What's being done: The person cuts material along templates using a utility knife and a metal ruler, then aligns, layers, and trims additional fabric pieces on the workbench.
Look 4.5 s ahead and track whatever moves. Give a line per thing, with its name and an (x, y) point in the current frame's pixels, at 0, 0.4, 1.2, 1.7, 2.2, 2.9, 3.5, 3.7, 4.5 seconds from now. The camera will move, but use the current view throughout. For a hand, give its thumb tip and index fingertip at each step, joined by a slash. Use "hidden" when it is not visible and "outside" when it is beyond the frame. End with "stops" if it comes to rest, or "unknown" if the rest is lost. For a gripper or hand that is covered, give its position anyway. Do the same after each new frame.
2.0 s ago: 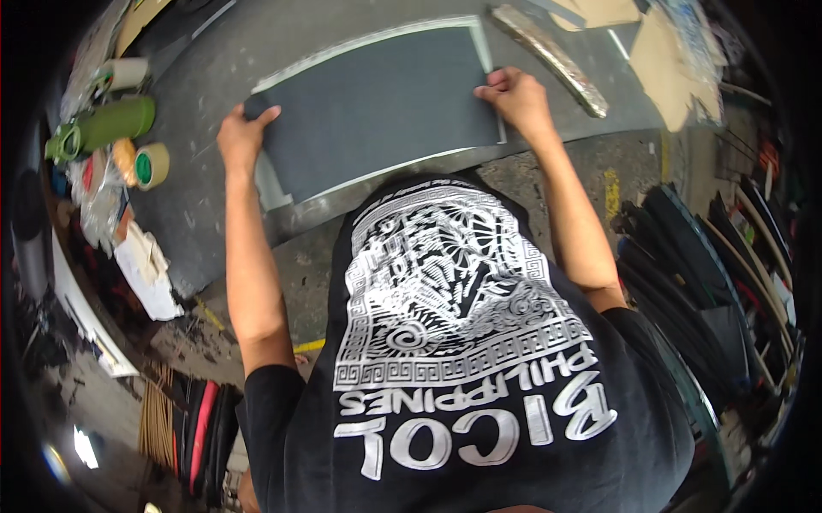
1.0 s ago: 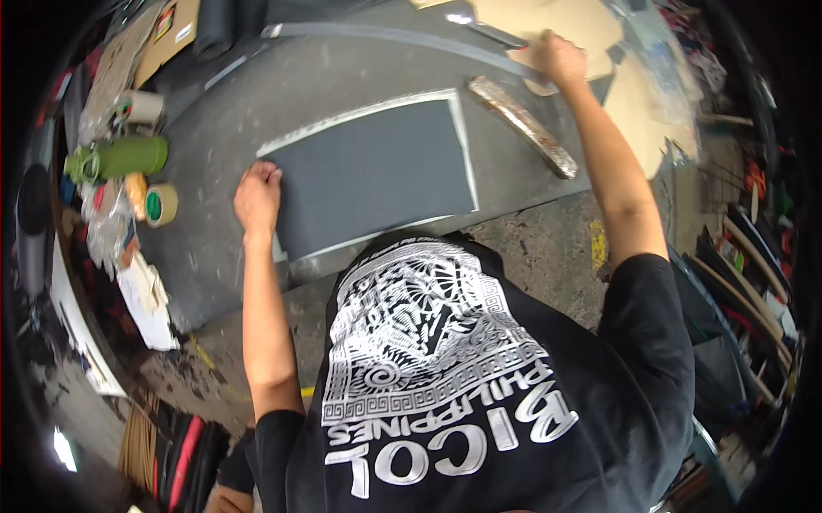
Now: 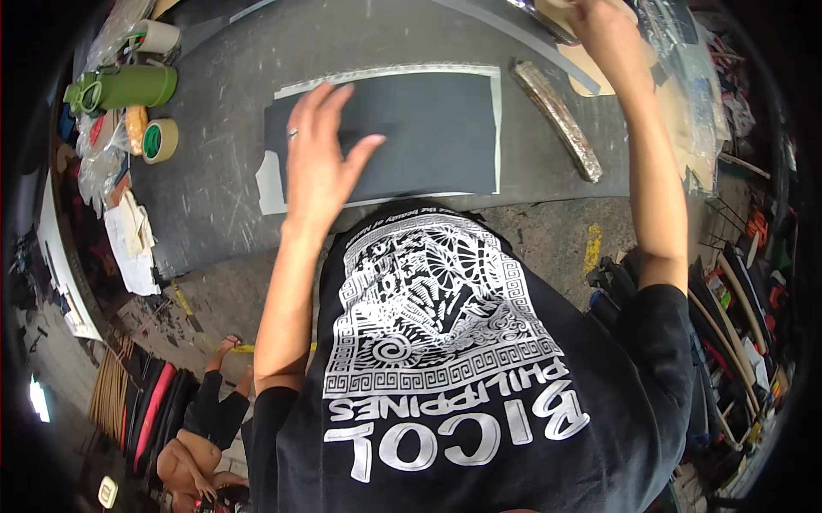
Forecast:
tan rounded cardboard template: (565, 13) (422, 112) (378, 141) (396, 138) (384, 141) (378, 140) (391, 137) (388, 137) (357, 141)
tape-wrapped metal weight bar: (560, 118) (560, 118) (560, 118) (560, 118) (560, 118) (560, 118) (560, 118) (560, 118) (498, 105)
left hand: (374, 134)/(347, 92) (389, 100)/(358, 58) (300, 149)/(295, 141) (305, 150)/(301, 135) (299, 149)/(294, 136) (298, 149)/(293, 134) (302, 148)/(298, 131) (314, 157)/(306, 135) (327, 186)/(314, 153)
right hand: (575, 10)/(586, 6) (615, 40)/(584, 16) (466, 129)/(479, 120) (473, 131)/(476, 113) (471, 137)/(472, 116) (470, 138)/(470, 116) (472, 141)/(472, 114) (473, 158)/(471, 116) (509, 137)/(529, 115)

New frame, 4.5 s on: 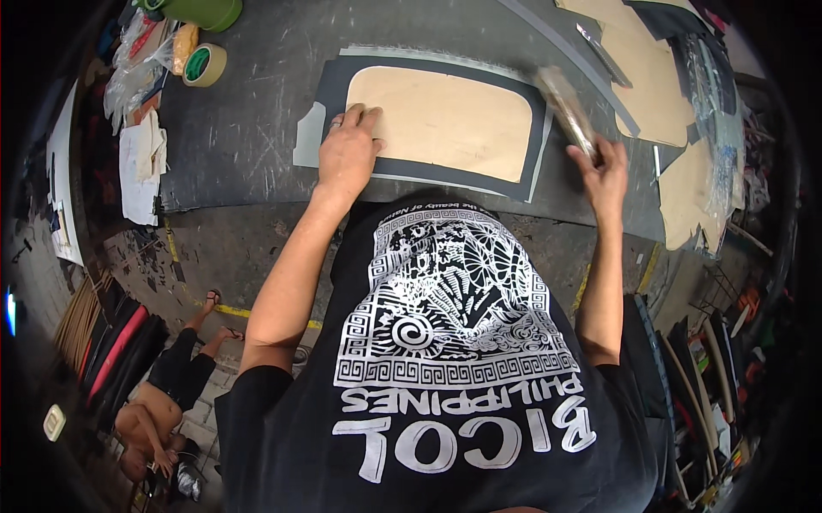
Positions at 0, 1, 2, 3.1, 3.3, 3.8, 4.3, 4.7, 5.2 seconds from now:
tape-wrapped metal weight bar: (569, 115) (367, 121) stops
utility knife: (604, 56) (601, 33) (615, 91) (503, 114) (516, 115) (508, 111) (516, 113) (516, 103) (515, 100)
long metal ruler: (565, 49) (565, 49) (549, 21) (356, 79) (366, 82) (365, 93) (366, 75) (382, 92) (376, 69)
left hand: (377, 144)/(375, 107) (368, 108)/(377, 74) (361, 98)/(331, 52) (341, 86)/(280, 79) (351, 94)/(288, 83) unknown
right hand: (567, 150)/(589, 135) (609, 51)/(612, 34) (600, 102)/(617, 100) (534, 137)/(513, 110) (550, 148)/(526, 116) (539, 147)/(526, 120) (545, 149)/(533, 121) (542, 146)/(529, 120) (540, 143)/(529, 117)

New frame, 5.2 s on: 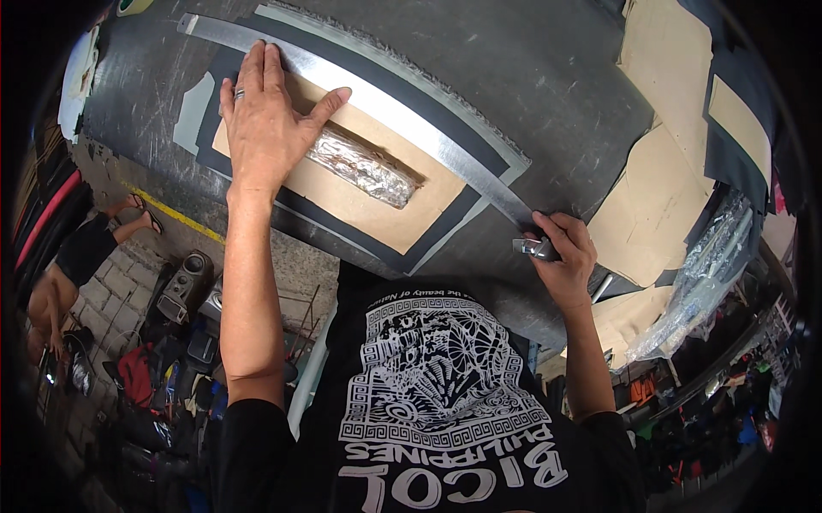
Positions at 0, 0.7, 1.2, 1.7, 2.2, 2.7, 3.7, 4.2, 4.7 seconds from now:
utility knife: (537, 248) (364, 89) (262, 33) (313, 47) (367, 69) (539, 194) (517, 214) (451, 234) (438, 214)
long metal ruler: (378, 105) (284, 167) (284, 167) (284, 167) (284, 167) (284, 167) (303, 172) (302, 190) (310, 179)
left hand: (346, 96)/(267, 48) (355, 103)/(280, 53) (394, 121)/(306, 48) (406, 118)/(325, 49) (403, 116)/(320, 45) (385, 124)/(308, 21) (191, 150)/(174, 126) (195, 108)/(184, 85) (209, 112)/(200, 87)
right hand: (533, 240)/(539, 214) (391, 116)/(372, 64) (280, 44)/(263, 11) (291, 49)/(279, 17) (418, 99)/(372, 60) (546, 206)/(531, 167) (499, 218)/(522, 223) (437, 242)/(459, 232) (422, 240)/(447, 221)

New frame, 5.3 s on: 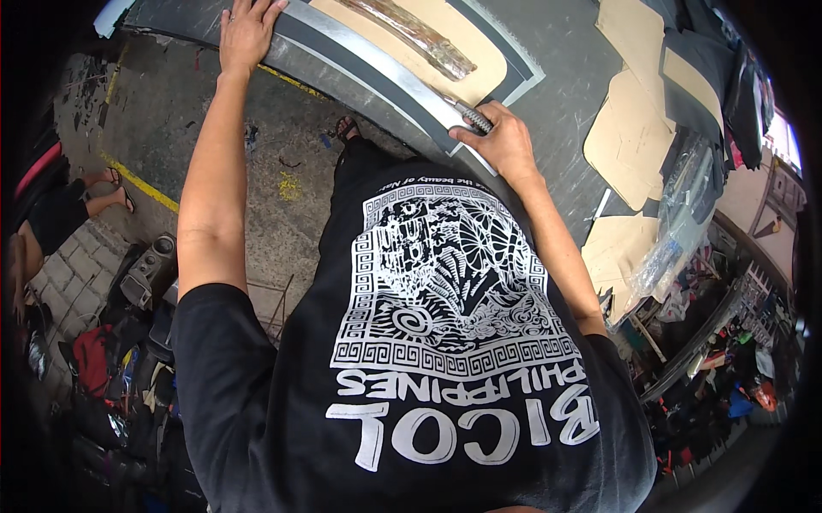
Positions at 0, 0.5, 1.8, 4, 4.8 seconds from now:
utility knife: (470, 115) (467, 114) (418, 83) (436, 126) hidden
long metal ruler: (375, 58) (374, 61) (354, 91) stops
gray and black fabric offcut strips: hidden hidden hidden (479, 109) (533, 123)
right hand: (454, 131)/(474, 122) (450, 130)/(470, 120) (416, 102)/(424, 75) (465, 156)/(442, 127) (509, 175)/(488, 151)

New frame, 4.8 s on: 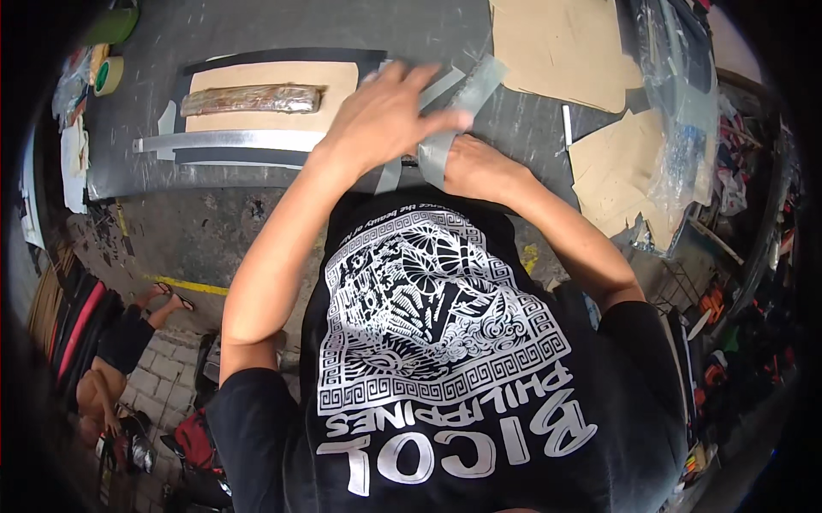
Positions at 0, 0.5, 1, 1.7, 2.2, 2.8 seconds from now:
utility knife: hidden hidden (359, 151) (396, 105) (355, 217) (425, 266)
long metal ruler: (257, 140) (257, 140) (242, 146) (257, 171) (198, 259) hidden
gray and black fabric offcut strips: (456, 113) (445, 122) (288, 69) (284, 71) (89, 294) (45, 338)
left hand: (459, 133)/(443, 76) (428, 167)/(410, 142) (271, 57)/(274, 33) (258, 71)/(253, 59) (53, 289)/(54, 271) (41, 351)/(37, 347)
right hand: (438, 175)/(411, 154) (433, 181)/(422, 166) (389, 175)/(384, 145) (415, 128)/(399, 98) (374, 240)/(380, 203) (388, 240)/(404, 234)

